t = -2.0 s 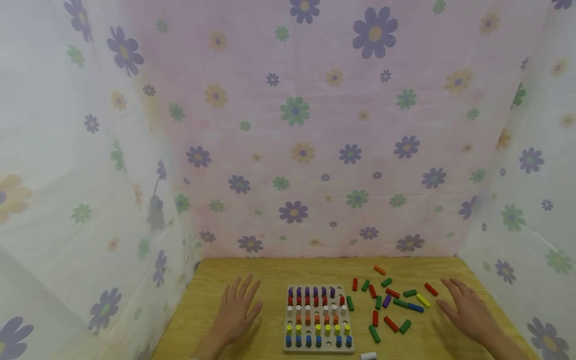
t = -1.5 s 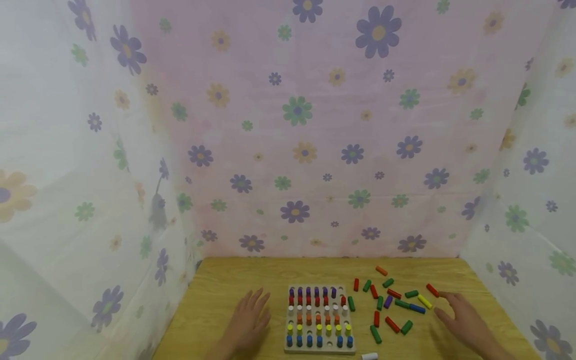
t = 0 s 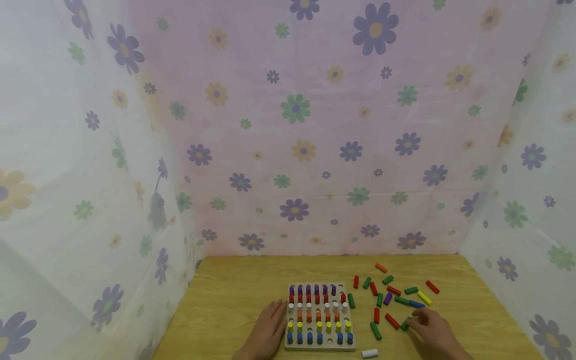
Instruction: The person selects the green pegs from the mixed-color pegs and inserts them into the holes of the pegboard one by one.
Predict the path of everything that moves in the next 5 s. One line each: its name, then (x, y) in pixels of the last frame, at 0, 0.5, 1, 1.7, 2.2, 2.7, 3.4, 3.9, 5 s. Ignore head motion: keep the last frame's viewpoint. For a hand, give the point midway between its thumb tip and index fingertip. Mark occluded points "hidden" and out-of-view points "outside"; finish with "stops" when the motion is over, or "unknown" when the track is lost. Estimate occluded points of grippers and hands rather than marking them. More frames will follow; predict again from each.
green peg: (406, 324) (406, 325) (406, 323) (409, 321) (414, 312) (393, 300) (366, 294) (353, 288) (322, 281)
right hand: (402, 318) (401, 320) (401, 323) (404, 324) (406, 314) (386, 300) (360, 289) (347, 287) (314, 283)

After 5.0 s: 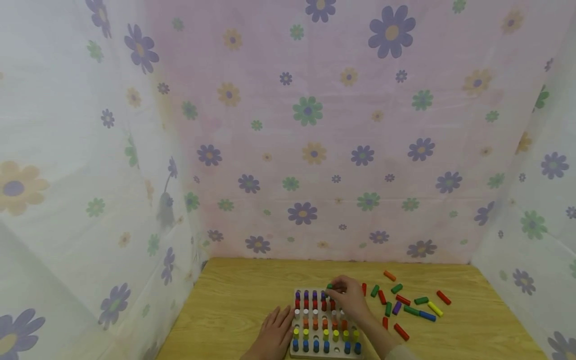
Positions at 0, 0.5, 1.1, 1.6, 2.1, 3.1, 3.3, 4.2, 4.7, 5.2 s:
green peg: (329, 287) (319, 285) (307, 283) (303, 283) (302, 285) (300, 286) stops
right hand: (321, 289) (310, 286) (298, 283) (295, 283) (293, 285) (291, 287) (290, 286) (299, 280) (309, 284) (321, 293)

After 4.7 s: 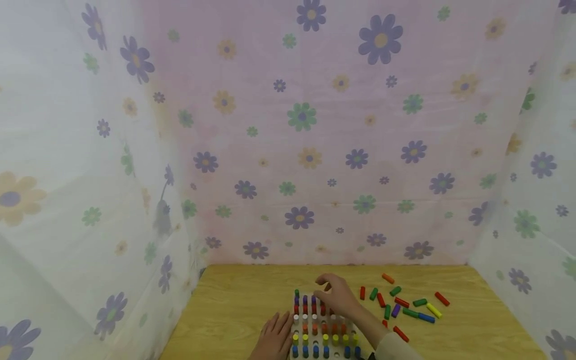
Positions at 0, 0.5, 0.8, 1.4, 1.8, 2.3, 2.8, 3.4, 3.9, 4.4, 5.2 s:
green peg: (384, 345) (384, 345) (384, 345) (384, 345) (384, 345) (384, 345) (384, 345) (378, 342) (378, 342) (377, 340) (373, 319)
right hand: (307, 288) (320, 297) (333, 304) (350, 312) (362, 319) (373, 331) (373, 339) (371, 342) (370, 343) (370, 341) (363, 317)

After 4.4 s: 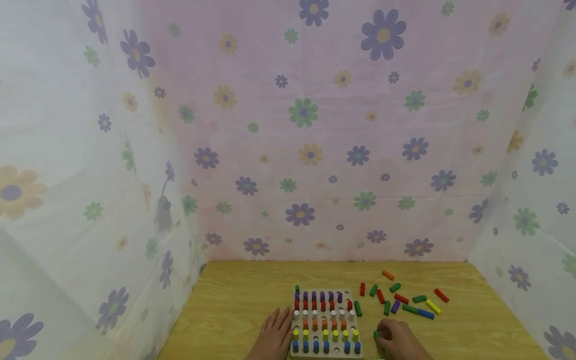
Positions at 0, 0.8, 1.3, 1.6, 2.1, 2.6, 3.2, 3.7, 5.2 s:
green peg: (377, 336) (373, 315) (363, 303) (354, 297) (335, 292) (324, 287) (312, 285) stops
right hand: (369, 337) (363, 313) (354, 302) (344, 298) (326, 293) (315, 288) (305, 281) (301, 281) (299, 287)

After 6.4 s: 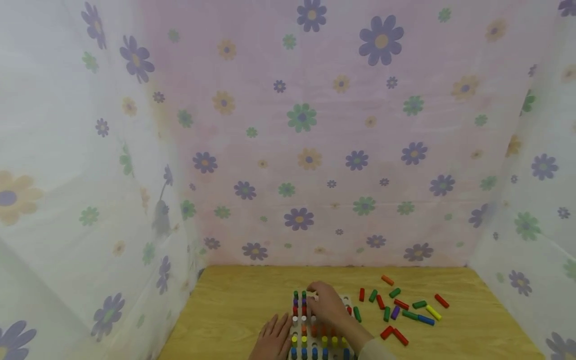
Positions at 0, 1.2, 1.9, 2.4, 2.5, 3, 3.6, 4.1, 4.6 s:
right hand: (300, 294) (347, 305) (352, 311) (352, 314) (352, 315) (353, 317) (355, 315) (355, 311) (349, 307)

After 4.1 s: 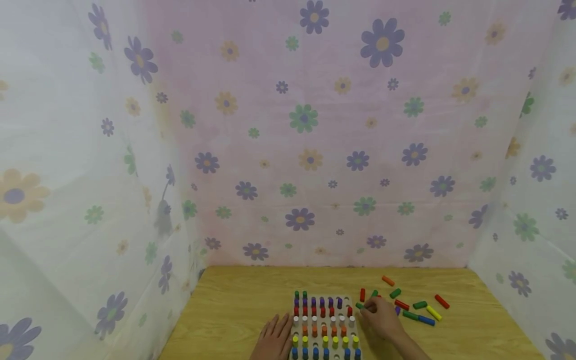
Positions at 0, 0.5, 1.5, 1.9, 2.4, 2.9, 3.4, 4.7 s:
green peg: (361, 306) (359, 304) (333, 292) (325, 289) (318, 289) (317, 290) stops
right hand: (356, 311) (350, 306) (324, 295) (315, 292) (310, 289) (308, 290) (308, 293) (307, 297)

